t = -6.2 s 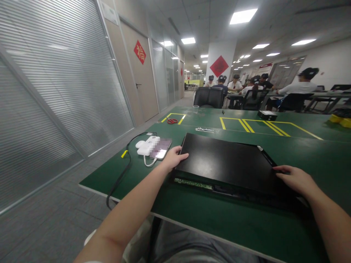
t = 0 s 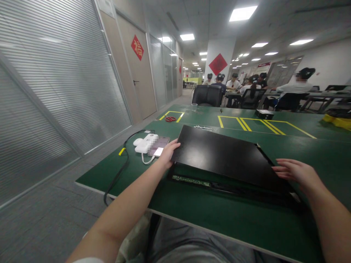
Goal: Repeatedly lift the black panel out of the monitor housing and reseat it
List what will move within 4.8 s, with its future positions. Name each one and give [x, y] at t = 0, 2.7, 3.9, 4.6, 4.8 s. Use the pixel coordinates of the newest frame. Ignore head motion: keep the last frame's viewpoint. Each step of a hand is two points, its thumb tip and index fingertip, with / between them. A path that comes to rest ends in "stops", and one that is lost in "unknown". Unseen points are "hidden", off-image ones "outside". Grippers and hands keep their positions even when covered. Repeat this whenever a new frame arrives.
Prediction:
black flat panel: [222, 156] [225, 161] stops
left hand: [182, 145]/[183, 138] [185, 155]/[184, 154] [183, 158]/[183, 155] [181, 156]/[182, 149] [180, 155]/[178, 151]

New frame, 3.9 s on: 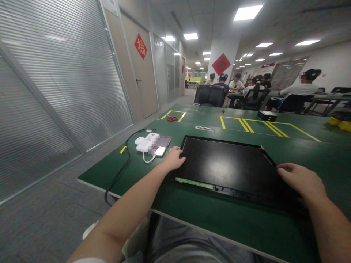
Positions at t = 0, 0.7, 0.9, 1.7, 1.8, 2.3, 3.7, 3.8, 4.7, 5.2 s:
left hand: [184, 158]/[184, 155] [182, 156]/[183, 149] [181, 155]/[179, 151] [177, 155]/[181, 153] [177, 153]/[182, 152] [183, 149]/[181, 144] [182, 147]/[180, 143] [184, 147]/[180, 142] [187, 146]/[186, 147] [191, 153]/[188, 148]

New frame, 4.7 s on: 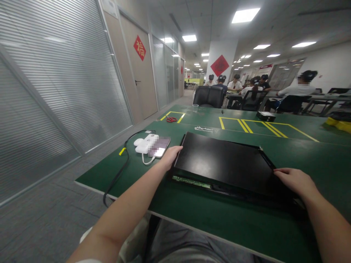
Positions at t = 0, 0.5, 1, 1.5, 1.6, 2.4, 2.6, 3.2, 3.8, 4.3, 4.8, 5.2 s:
black flat panel: [226, 161] [226, 161] [230, 156] [243, 153] [245, 156] [299, 154] [310, 154] [311, 160] [307, 156] [292, 151] [255, 153] [237, 155]
left hand: [186, 147]/[185, 149] [191, 155]/[187, 149] [190, 152]/[189, 143] [186, 145]/[186, 139] [186, 144]/[186, 140] [177, 159]/[184, 153] [177, 159]/[184, 153] [176, 158]/[184, 152] [184, 154]/[184, 156] [182, 152]/[185, 151] [179, 140]/[182, 143] [179, 144]/[184, 139]
right hand: [274, 171]/[273, 174] [274, 172]/[274, 174] [274, 166]/[276, 168] [296, 163]/[293, 161] [299, 166]/[300, 165] unknown

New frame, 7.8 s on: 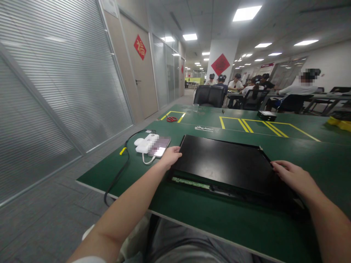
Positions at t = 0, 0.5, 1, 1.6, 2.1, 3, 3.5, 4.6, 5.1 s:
left hand: [184, 156]/[185, 148] [184, 157]/[185, 148] [184, 155]/[185, 147] [182, 157]/[183, 151] [182, 158]/[184, 152] [176, 156]/[180, 153] [178, 156]/[184, 152] [175, 151]/[177, 152] [179, 148]/[178, 148]

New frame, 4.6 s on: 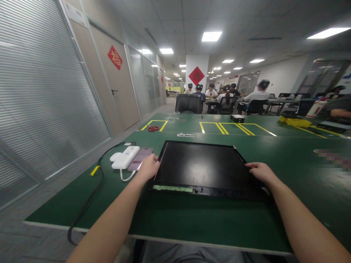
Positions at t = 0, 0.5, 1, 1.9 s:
left hand: [156, 162]/[159, 163] [161, 158]/[159, 158] [167, 156]/[165, 154] [171, 160]/[167, 157]

